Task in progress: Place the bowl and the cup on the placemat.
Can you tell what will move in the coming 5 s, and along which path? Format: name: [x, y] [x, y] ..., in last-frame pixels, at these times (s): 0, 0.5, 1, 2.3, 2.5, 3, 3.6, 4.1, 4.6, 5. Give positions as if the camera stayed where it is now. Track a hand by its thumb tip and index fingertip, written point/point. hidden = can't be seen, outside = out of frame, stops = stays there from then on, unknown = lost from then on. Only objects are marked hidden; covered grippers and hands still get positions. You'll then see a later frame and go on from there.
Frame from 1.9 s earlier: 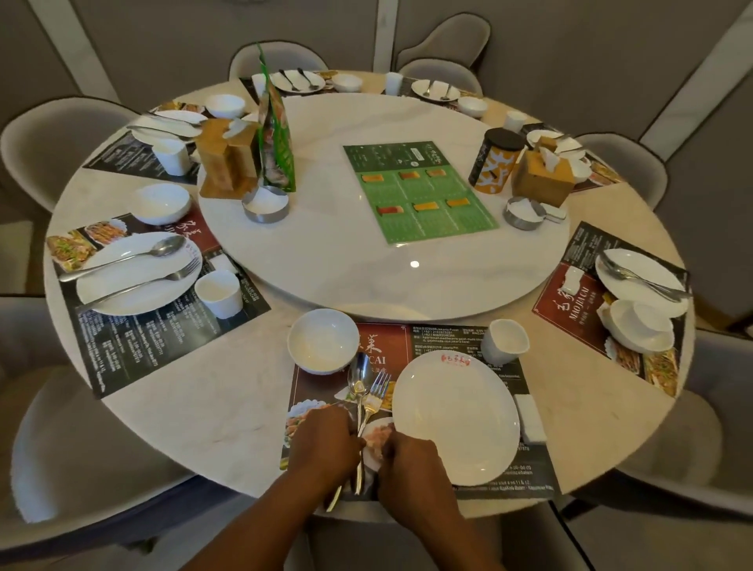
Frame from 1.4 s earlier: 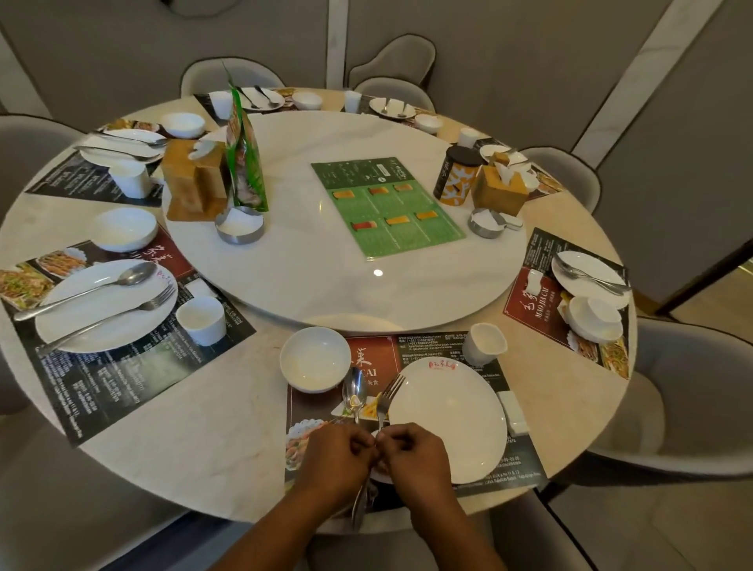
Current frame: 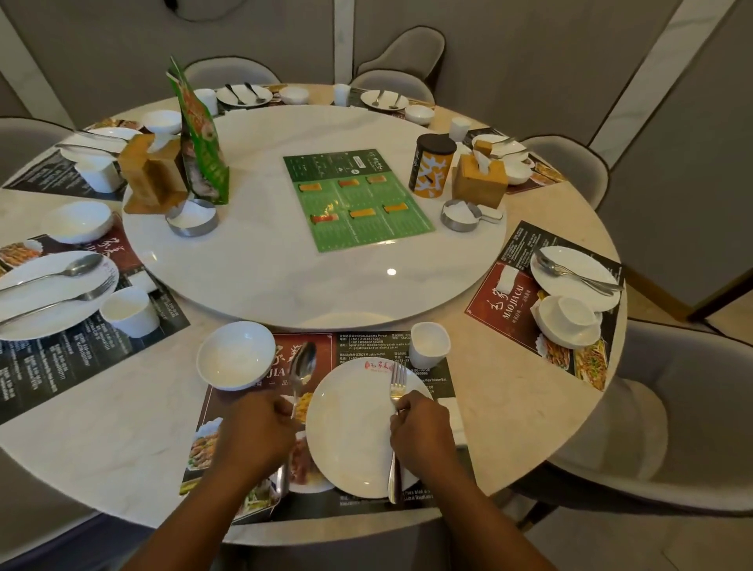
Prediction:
metal spoon: [292, 412] [345, 418] [344, 417] [305, 424] stops
metal fork: [397, 426] [398, 428] [397, 428] [364, 425] stops
white plate with red logo: [369, 426] [369, 426] [369, 426] [337, 434] [338, 434] [337, 429] stops
white ceramic chopstick rest: [453, 419] [453, 419] [453, 419] [453, 419] [453, 419] [453, 419] [446, 413] [374, 339] [365, 344] [364, 344]
left hand: [299, 420]/[296, 420] [348, 426]/[345, 418] [349, 420]/[342, 405] [310, 442]/[278, 405] [311, 444]/[280, 405] [309, 439]/[280, 399] [302, 428]/[283, 394] [289, 424]/[273, 392] [283, 421]/[272, 400] [282, 419]/[275, 405]
right hand: [394, 412]/[399, 402] [395, 420]/[400, 400] [389, 425]/[395, 402] [382, 455]/[390, 423] [382, 458]/[391, 429] [382, 450]/[391, 418] [429, 422]/[447, 407] [377, 349]/[371, 325] stops

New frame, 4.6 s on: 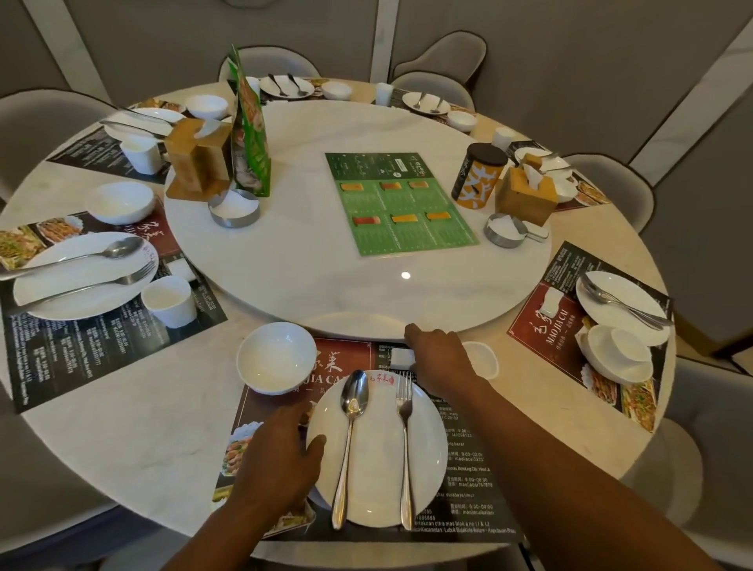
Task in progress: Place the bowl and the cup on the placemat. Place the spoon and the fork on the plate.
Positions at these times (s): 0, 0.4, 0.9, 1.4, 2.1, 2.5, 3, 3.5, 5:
small white bowl: [618, 357] [618, 357] [618, 357] [618, 357] [618, 357] [618, 357] [618, 357] [618, 357] [634, 355]
left hand: [324, 434]/[313, 410] [324, 432]/[316, 415] [327, 431]/[320, 415] [317, 440]/[311, 416] [316, 438]/[308, 415] [317, 442]/[309, 418] [325, 477]/[316, 451] [410, 480]/[404, 442] [687, 371]/[631, 318]
right hand: [421, 365]/[411, 341] [422, 360]/[412, 340] [430, 364]/[411, 344] [428, 454]/[437, 416] [433, 458]/[438, 419] [434, 458]/[437, 420] [474, 532]/[466, 507] [570, 545]/[554, 502] [622, 292]/[608, 281]

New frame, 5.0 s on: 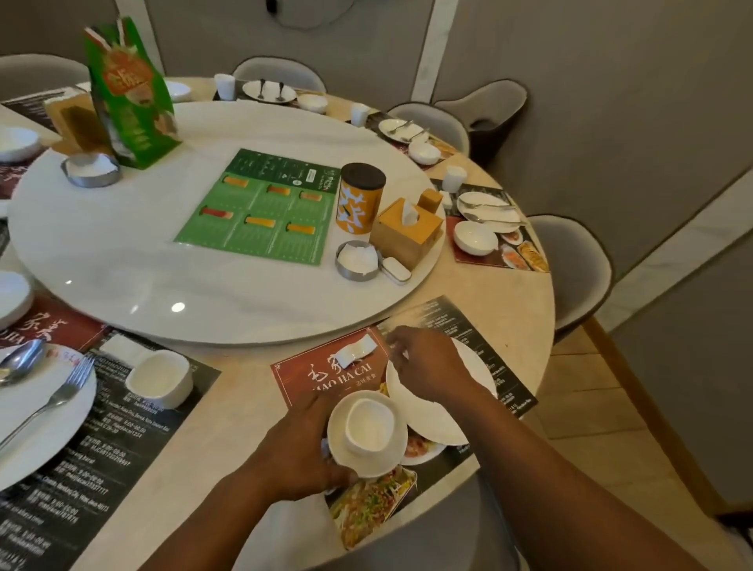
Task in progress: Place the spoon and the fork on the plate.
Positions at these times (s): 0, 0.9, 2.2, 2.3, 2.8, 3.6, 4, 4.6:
white ceramic chopstick rest: [354, 351] [400, 316] [410, 318] stops
small white cup: [369, 426] [369, 426] [369, 426] [369, 426] [369, 426] [366, 430] [446, 301] [455, 310]
small white bowl: [367, 438] [379, 432] [379, 432] [379, 432] [379, 432] [369, 445] [388, 428] [393, 426]
left hand: [373, 476]/[360, 385] [364, 396]/[316, 369] [361, 395]/[308, 378] [360, 397]/[305, 381] [360, 399]/[311, 389] [367, 452]/[337, 413] [421, 448]/[350, 395] [431, 448]/[350, 391]
right hand: [388, 355]/[386, 338] [414, 306]/[407, 308] [424, 310]/[423, 305] [424, 311]/[423, 306] [427, 307]/[427, 302] [376, 459]/[350, 400] [453, 323]/[440, 276] [477, 325]/[444, 289]

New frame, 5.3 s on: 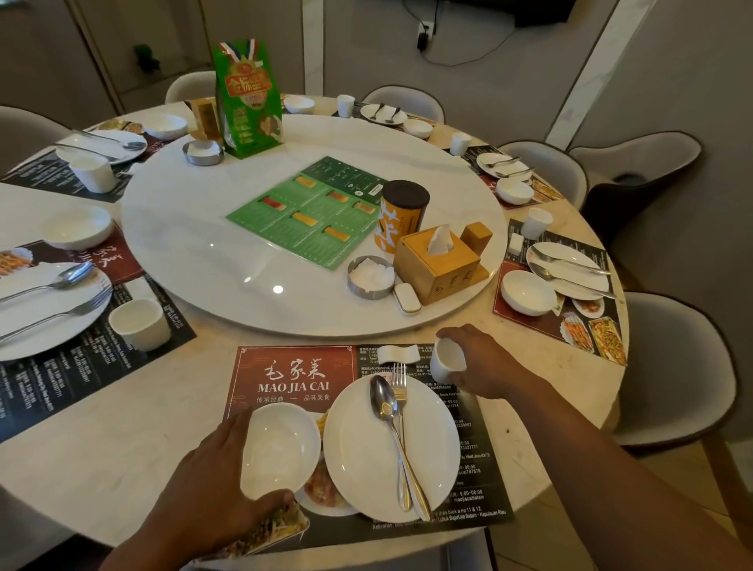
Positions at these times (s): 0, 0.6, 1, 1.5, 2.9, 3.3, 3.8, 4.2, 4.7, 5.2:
small white bowl: [279, 451] [271, 451] [265, 443] [258, 372] [263, 368] stops
white plate with red logo: [392, 447] [392, 447] [392, 447] [392, 447] [376, 447] [363, 440] stops
metal spoon: [398, 440] [398, 440] [398, 440] [398, 440] [398, 440] [398, 440] [398, 440] [370, 436] [360, 438] [352, 440]
metal fork: [401, 427] [401, 427] [401, 427] [401, 427] [401, 427] [401, 427] [401, 427] [401, 427] [369, 422] [370, 427]
left hand: [301, 492]/[268, 396] [277, 507]/[252, 406] [261, 486]/[246, 401] [247, 413]/[240, 343] [314, 450]/[316, 432] [299, 444]/[295, 431] [315, 440]/[307, 416] [345, 439]/[340, 417] [365, 430]/[358, 418] [349, 431]/[345, 414]
right hand: [446, 381]/[440, 330] [348, 418]/[354, 368] [274, 486]/[292, 400] [260, 412]/[285, 344] [433, 444]/[429, 423] [419, 433]/[413, 406] [372, 458]/[384, 440] [372, 465]/[377, 462] [374, 443]/[371, 434] [359, 423]/[364, 396]

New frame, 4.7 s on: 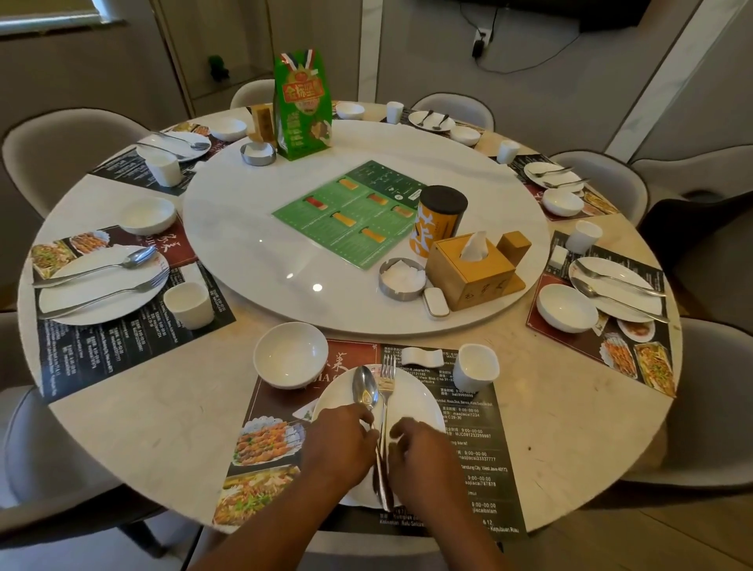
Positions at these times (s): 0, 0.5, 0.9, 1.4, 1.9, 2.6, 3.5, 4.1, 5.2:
metal spoon: [374, 432] [367, 433] [356, 435] [351, 435] [349, 436] [350, 434] stops
metal fork: [386, 419] [387, 424] [394, 430] [403, 437] stops
left hand: [381, 426]/[375, 414] [366, 425]/[364, 408] [357, 433]/[358, 412] [355, 432]/[354, 408] [351, 435]/[353, 413] [324, 432]/[318, 403] [347, 431]/[335, 399] [357, 448]/[352, 413] [344, 440]/[335, 401]
right hand: [389, 440]/[386, 431] [376, 419]/[384, 393] [387, 427]/[390, 401] [395, 439]/[399, 411] [393, 437]/[398, 408] [427, 433]/[435, 400] [424, 438]/[435, 409] [402, 456]/[407, 417] [430, 451]/[440, 414]

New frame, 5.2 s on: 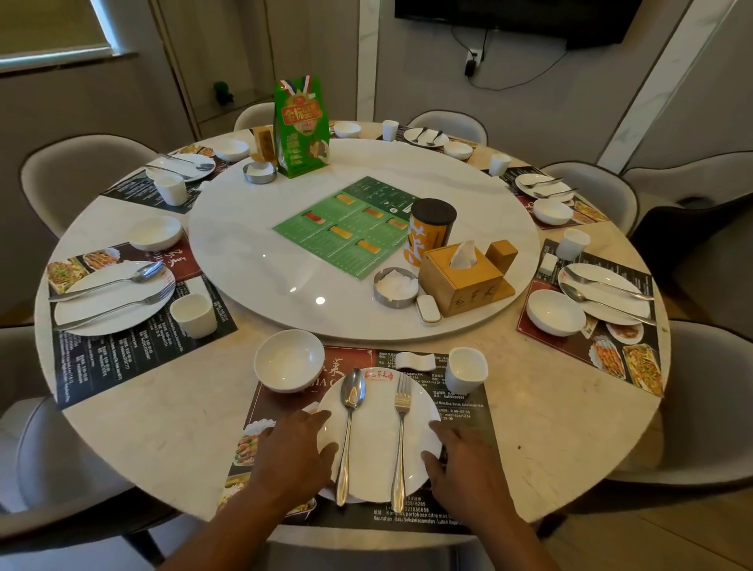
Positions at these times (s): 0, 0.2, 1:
left hand: [339, 439]/[330, 404] [351, 458]/[342, 415] [340, 452]/[328, 410]
right hand: [421, 449]/[432, 414] [394, 474]/[412, 424] [408, 462]/[423, 416]

